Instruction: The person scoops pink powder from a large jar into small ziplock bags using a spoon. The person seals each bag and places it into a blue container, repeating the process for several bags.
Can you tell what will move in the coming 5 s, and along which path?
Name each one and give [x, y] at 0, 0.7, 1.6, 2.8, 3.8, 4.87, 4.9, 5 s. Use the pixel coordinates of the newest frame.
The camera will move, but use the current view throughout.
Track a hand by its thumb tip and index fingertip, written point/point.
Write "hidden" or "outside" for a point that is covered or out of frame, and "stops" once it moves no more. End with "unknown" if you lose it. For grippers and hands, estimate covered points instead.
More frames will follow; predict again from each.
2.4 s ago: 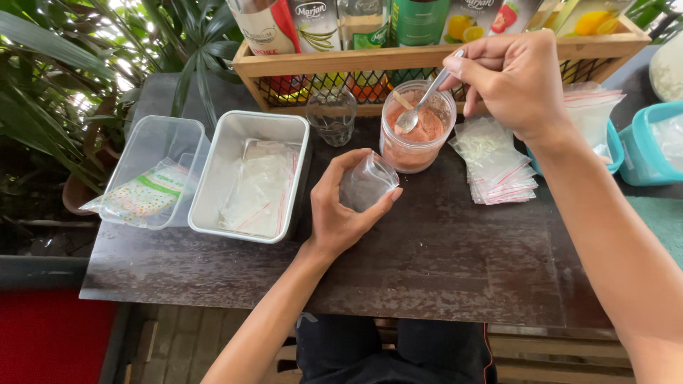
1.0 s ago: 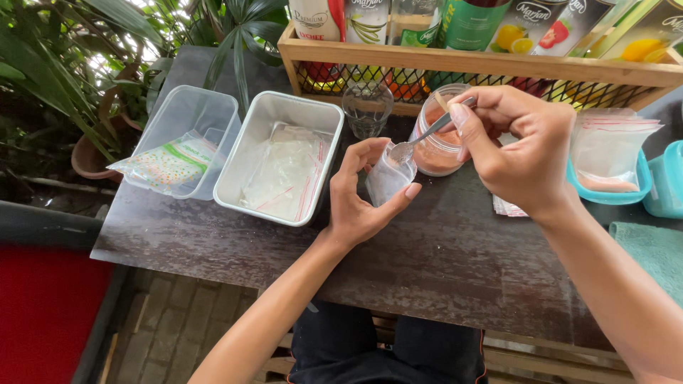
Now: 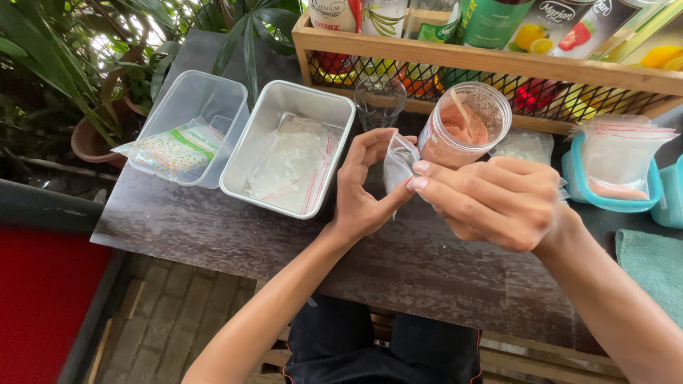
small metal spoon: [411, 167] [475, 109] [486, 118] [497, 93] [482, 103] [438, 150] [437, 151] [433, 155]
small clear ziplock bag: [399, 167] [404, 170] [413, 174] [412, 172] [406, 169] [402, 166] stops
left hand: [417, 179]/[396, 134] [429, 184]/[403, 135] [440, 191]/[421, 145] [437, 186]/[418, 144] [428, 180]/[406, 139] [421, 177]/[403, 136] stops
right hand: [444, 196]/[417, 182] [527, 97]/[513, 90] [494, 91]/[491, 101] [530, 51]/[517, 70] [529, 68]/[516, 70] [463, 149]/[453, 143] [461, 154]/[451, 146] [457, 161]/[444, 153]

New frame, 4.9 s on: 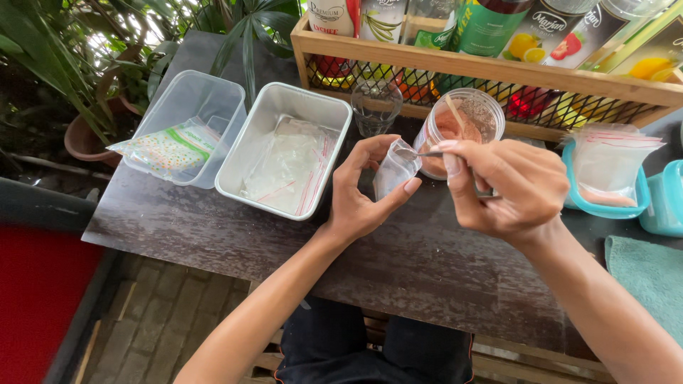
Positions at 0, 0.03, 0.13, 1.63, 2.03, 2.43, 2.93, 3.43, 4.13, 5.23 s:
small metal spoon: [431, 155] [431, 156] [426, 159] [507, 90] [479, 118] [473, 124] [482, 113] [497, 91] [465, 111] [410, 166]
left hand: [415, 181]/[397, 141] [415, 181]/[397, 141] [414, 181]/[397, 141] [423, 186]/[407, 146] [424, 189]/[407, 147] [425, 190]/[409, 147] [425, 191]/[408, 146] [423, 186]/[407, 146] [419, 185]/[400, 142] [409, 176]/[394, 138]
right hand: [456, 154]/[447, 148] [454, 159]/[445, 151] [449, 166]/[437, 158] [545, 61]/[526, 62] [492, 90]/[488, 106] [484, 102]/[481, 128] [500, 84]/[488, 109] [534, 56]/[517, 72] [508, 83]/[499, 84] [439, 201]/[417, 186]

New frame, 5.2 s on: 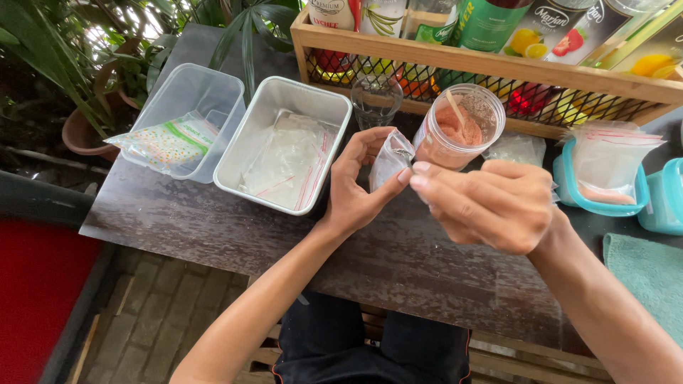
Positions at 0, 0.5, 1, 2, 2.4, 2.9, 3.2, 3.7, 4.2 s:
small metal spoon: [410, 160] [471, 112] [489, 96] [472, 113] [491, 92] [500, 82] [489, 91] [451, 120] [427, 147]
small clear ziplock bag: [391, 161] [395, 167] [405, 173] [407, 174] [405, 173] [402, 170] [399, 169] [394, 168] [393, 168]
left hand: [408, 171]/[394, 132] [417, 179]/[400, 137] [425, 188]/[408, 144] [426, 187]/[412, 144] [426, 187]/[410, 143] [423, 184]/[404, 139] [424, 180]/[405, 140] [417, 174]/[400, 137] [418, 175]/[401, 138]
right hand: [438, 195]/[417, 180] [526, 110]/[510, 102] [520, 66]/[504, 73] [488, 88]/[479, 105] [516, 58]/[503, 82] [546, 49]/[525, 60] [532, 58]/[517, 62] [491, 97]/[482, 91] [450, 146]/[442, 140]

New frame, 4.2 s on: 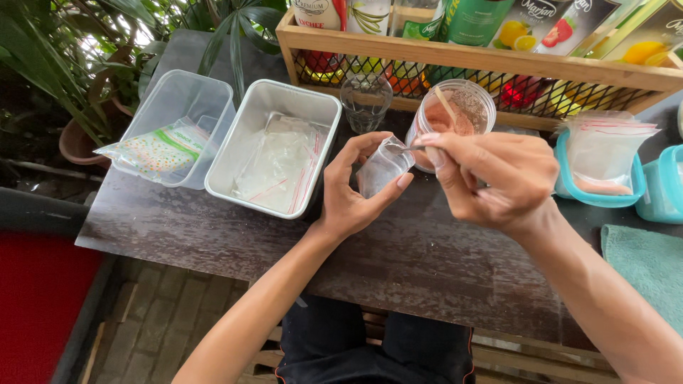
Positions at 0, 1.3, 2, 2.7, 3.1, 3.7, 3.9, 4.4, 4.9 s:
small metal spoon: [414, 147] [487, 80] [461, 113] [466, 104] [474, 91] [480, 82] [472, 92] [444, 116] [427, 134]
right hand: [436, 145]/[428, 140] [527, 53]/[511, 56] [473, 87]/[475, 117] [486, 70]/[477, 102] [503, 53]/[488, 80] [520, 48]/[500, 61] [513, 59]/[503, 55] [481, 92]/[474, 87] [459, 128]/[450, 118]

